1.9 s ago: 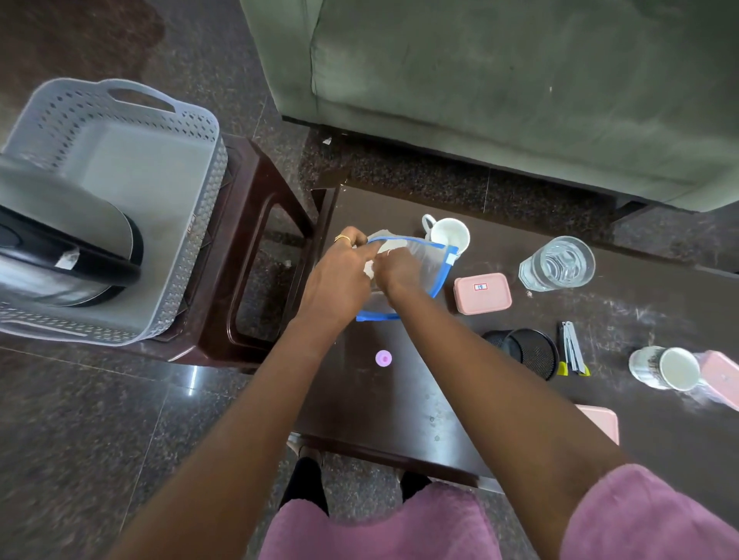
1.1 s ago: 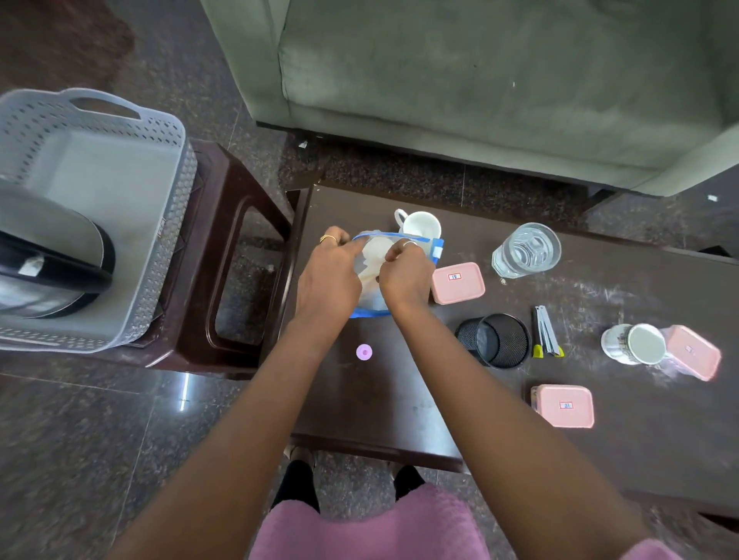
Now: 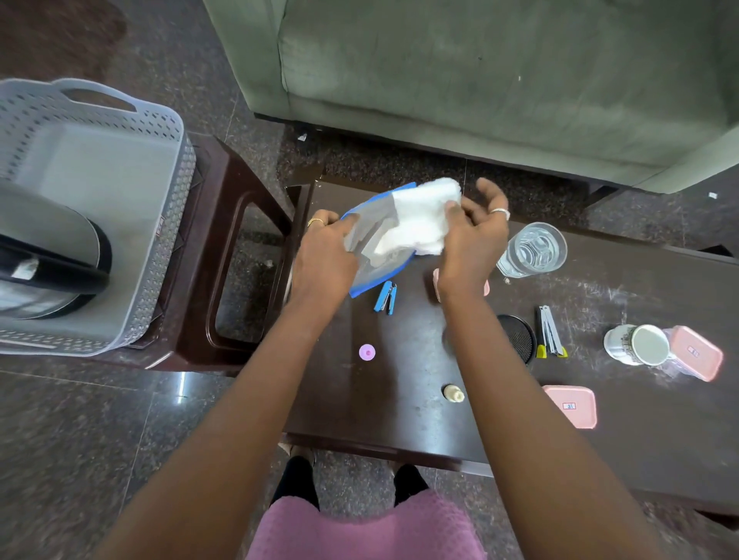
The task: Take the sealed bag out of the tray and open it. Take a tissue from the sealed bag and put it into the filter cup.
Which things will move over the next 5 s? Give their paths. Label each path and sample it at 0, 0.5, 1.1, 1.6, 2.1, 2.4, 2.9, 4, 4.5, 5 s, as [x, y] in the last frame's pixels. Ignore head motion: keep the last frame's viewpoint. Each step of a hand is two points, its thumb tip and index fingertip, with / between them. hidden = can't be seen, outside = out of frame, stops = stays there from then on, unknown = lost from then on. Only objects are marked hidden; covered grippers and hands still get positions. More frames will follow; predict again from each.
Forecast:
clear zip bag with blue seal: [375, 240] [338, 218] [356, 220] [384, 232] [441, 242] [468, 257] [488, 275] [489, 303] [506, 297] [499, 284]
white tissue: [420, 217] [405, 208] [426, 244] [478, 263] [525, 345] [510, 344] [505, 341] stops
left hand: [334, 251]/[351, 211] [316, 241]/[313, 199] [314, 249]/[329, 200] [343, 257]/[361, 211] [391, 256]/[418, 211] [415, 276]/[448, 236] [437, 287]/[471, 248] [469, 253]/[473, 247] [531, 258]/[531, 251] [425, 237]/[426, 236]
right hand: [450, 207]/[474, 184] [424, 204]/[442, 188] [442, 233]/[445, 222] [485, 257]/[503, 252] [535, 334]/[537, 323] [528, 337]/[529, 324] [533, 342]/[537, 333] [541, 262]/[557, 257] [530, 262]/[548, 276] [554, 249]/[562, 255]

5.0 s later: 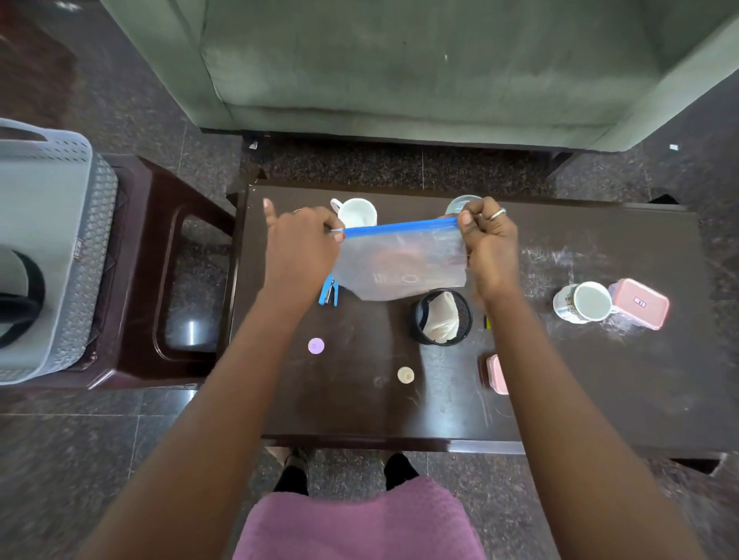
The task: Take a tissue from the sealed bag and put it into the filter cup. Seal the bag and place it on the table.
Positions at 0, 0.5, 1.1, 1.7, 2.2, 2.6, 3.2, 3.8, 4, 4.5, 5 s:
clear zip bag with blue seal: [402, 259] [371, 254] [360, 296] [340, 282] [298, 285] [276, 273] [280, 265] [273, 263] stops
white tissue: [441, 318] [441, 318] [441, 318] [441, 318] [441, 318] [441, 318] [441, 318] [438, 315] [438, 316] [439, 318] [461, 322]
black mesh cup: [441, 319] [441, 319] [441, 319] [441, 319] [441, 319] [441, 319] [441, 319] [441, 319] [438, 317] [440, 317] [460, 319]
left hand: [330, 224]/[335, 223] [298, 220]/[305, 218] [303, 271]/[277, 232] [267, 260]/[271, 243] [260, 266]/[245, 260] [218, 262]/[216, 262] [251, 270]/[205, 263] [407, 326]/[405, 272] [436, 351]/[424, 280] [445, 344]/[433, 284] [468, 350]/[455, 294]
right hand: [460, 218]/[461, 223] [441, 221]/[456, 202] [402, 258]/[412, 232] [392, 251]/[390, 249] [342, 231]/[343, 244] [299, 271]/[311, 232] [343, 266]/[336, 253] [456, 307]/[469, 316] [452, 312]/[468, 309] [453, 310]/[467, 306] [466, 298]/[475, 299]

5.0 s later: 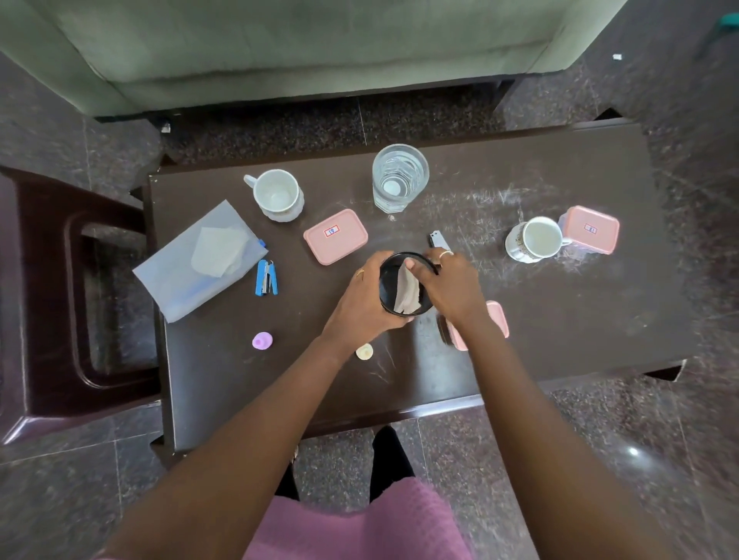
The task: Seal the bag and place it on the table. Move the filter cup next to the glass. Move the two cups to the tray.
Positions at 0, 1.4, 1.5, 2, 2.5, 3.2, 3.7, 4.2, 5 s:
white tissue: [406, 288] [452, 166] [451, 165] [448, 170] stops
black mesh cup: [406, 284] [446, 168] [445, 168] [443, 173] [452, 181] stops
white mug: [278, 195] [278, 195] [278, 195] [278, 195] [278, 195] [286, 191] [260, 191] outside outside
white mug: [535, 240] [535, 240] [535, 240] [535, 240] [535, 240] [527, 238] [450, 244] outside outside
left hand: [418, 316]/[397, 258] [419, 194]/[380, 141] [418, 193]/[378, 141] [424, 192]/[377, 143] [363, 209]/[314, 153] [300, 199]/[266, 164] [273, 207]/[244, 163] outside outside
right hand: [407, 261]/[420, 260] [435, 185]/[473, 132] [432, 186]/[471, 132] [429, 191]/[468, 137] [476, 204]/[508, 184] [512, 244]/[552, 219] [432, 258]/[468, 227] outside outside

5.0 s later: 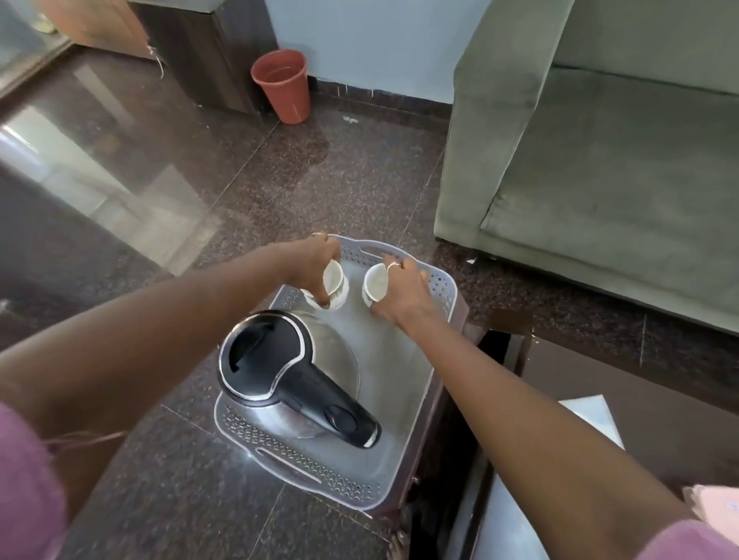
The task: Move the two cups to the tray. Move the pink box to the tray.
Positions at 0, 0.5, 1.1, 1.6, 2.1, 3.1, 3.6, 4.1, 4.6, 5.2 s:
white mug: [331, 284] [324, 297] [312, 293] stops
white mug: [376, 284] [359, 279] [359, 276] [351, 271] stops
pink lidded box: [716, 508] [716, 508] [716, 508] [716, 508] [716, 508] [698, 483] [404, 298] [377, 309] [365, 300] [355, 320]
pink lidded box: outside outside outside outside outside outside [510, 307] [402, 285] [400, 288] [410, 292]
left hand: [328, 308]/[334, 260] [320, 318]/[323, 275] [338, 270]/[329, 243] [542, 336]/[538, 313] [688, 521]/[681, 483] [687, 509]/[682, 458] [432, 336]/[383, 307] [387, 326]/[362, 317] [373, 318]/[338, 306] [404, 318]/[372, 291]
right hand: [370, 307]/[385, 260] [349, 295]/[370, 258] [368, 289]/[379, 251] [514, 356]/[527, 336] outside outside [505, 353]/[531, 285] [405, 317]/[421, 271] [417, 300]/[418, 275] [434, 312]/[437, 292]

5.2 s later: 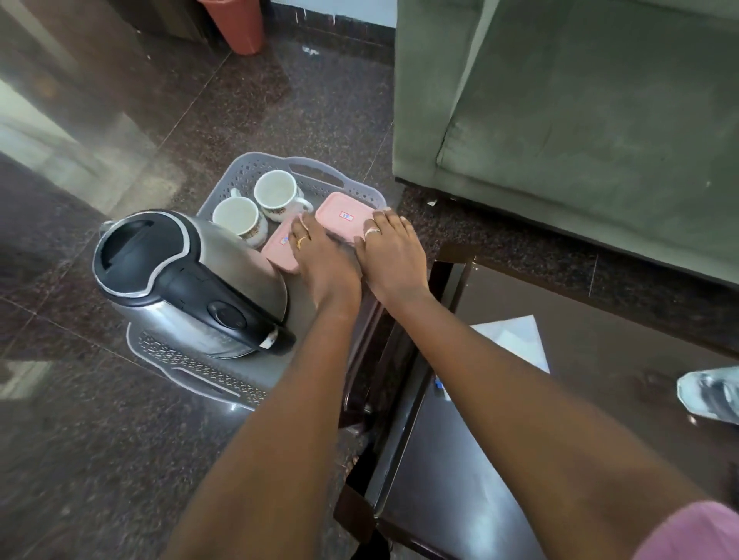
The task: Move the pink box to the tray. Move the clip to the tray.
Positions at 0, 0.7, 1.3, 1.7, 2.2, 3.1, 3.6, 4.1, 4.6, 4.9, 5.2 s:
pink lidded box: outside outside outside outside [705, 440] [337, 255] [327, 272] stops
silver and yellow stapler: outside outside outside outside outside outside outside outside outside outside [724, 484]
left hand: [334, 239]/[300, 211] outside outside outside [685, 423]/[668, 403] [317, 274]/[317, 272] [326, 292]/[318, 291] [418, 340]/[414, 301] [574, 432]/[542, 394] [566, 425]/[536, 396] [552, 424]/[536, 403]
right hand: [365, 232]/[371, 212] outside outside outside [703, 471]/[710, 426] [368, 238]/[353, 210] [352, 261]/[341, 251] [450, 349]/[446, 329] [695, 476]/[697, 464] outside [732, 521]/outside

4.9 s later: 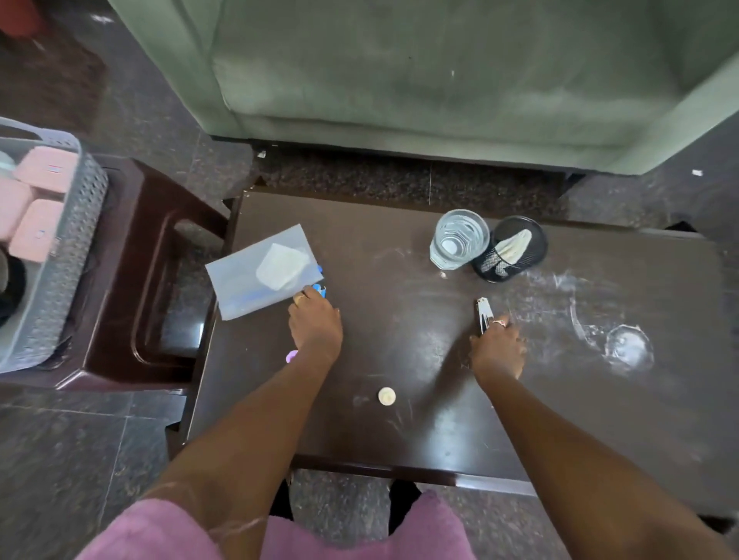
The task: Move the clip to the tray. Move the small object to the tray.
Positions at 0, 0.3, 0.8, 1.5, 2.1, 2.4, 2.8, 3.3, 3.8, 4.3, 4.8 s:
small blue stapler: [318, 290] [325, 299] [179, 252] [30, 296] [23, 323] [18, 327] [11, 332] stops
silver and yellow stapler: [485, 314] [471, 315] [263, 261] [12, 239] [36, 299] [39, 294] [32, 304] [32, 304] [32, 304] [32, 304] hidden
small purple bottle: [291, 356] [291, 356] [291, 356] [291, 356] [291, 356] [295, 355] [301, 354] [307, 353] [300, 348] [71, 272] hidden
small cream bottle: [387, 396] [387, 396] [387, 396] [387, 396] [387, 396] [387, 396] [387, 396] [376, 374] [357, 355] [134, 277] [40, 248]
left hand: [335, 308]/[307, 292] [322, 311]/[312, 299] [176, 269]/[157, 249] [20, 312]/[33, 320] outside [1, 343]/[9, 334] [180, 358]/[171, 317] [293, 356]/[304, 327] [286, 350]/[295, 349] [67, 279]/[63, 275] [4, 268]/[3, 256]
right hand: [478, 339]/[504, 323] [471, 339]/[492, 322] [252, 267]/[260, 258] outside [13, 304]/[23, 293] [20, 291]/[21, 283] [230, 325]/[228, 309] [362, 421]/[369, 387] [355, 367]/[352, 360] [136, 281]/[135, 269] [32, 254]/[34, 239]

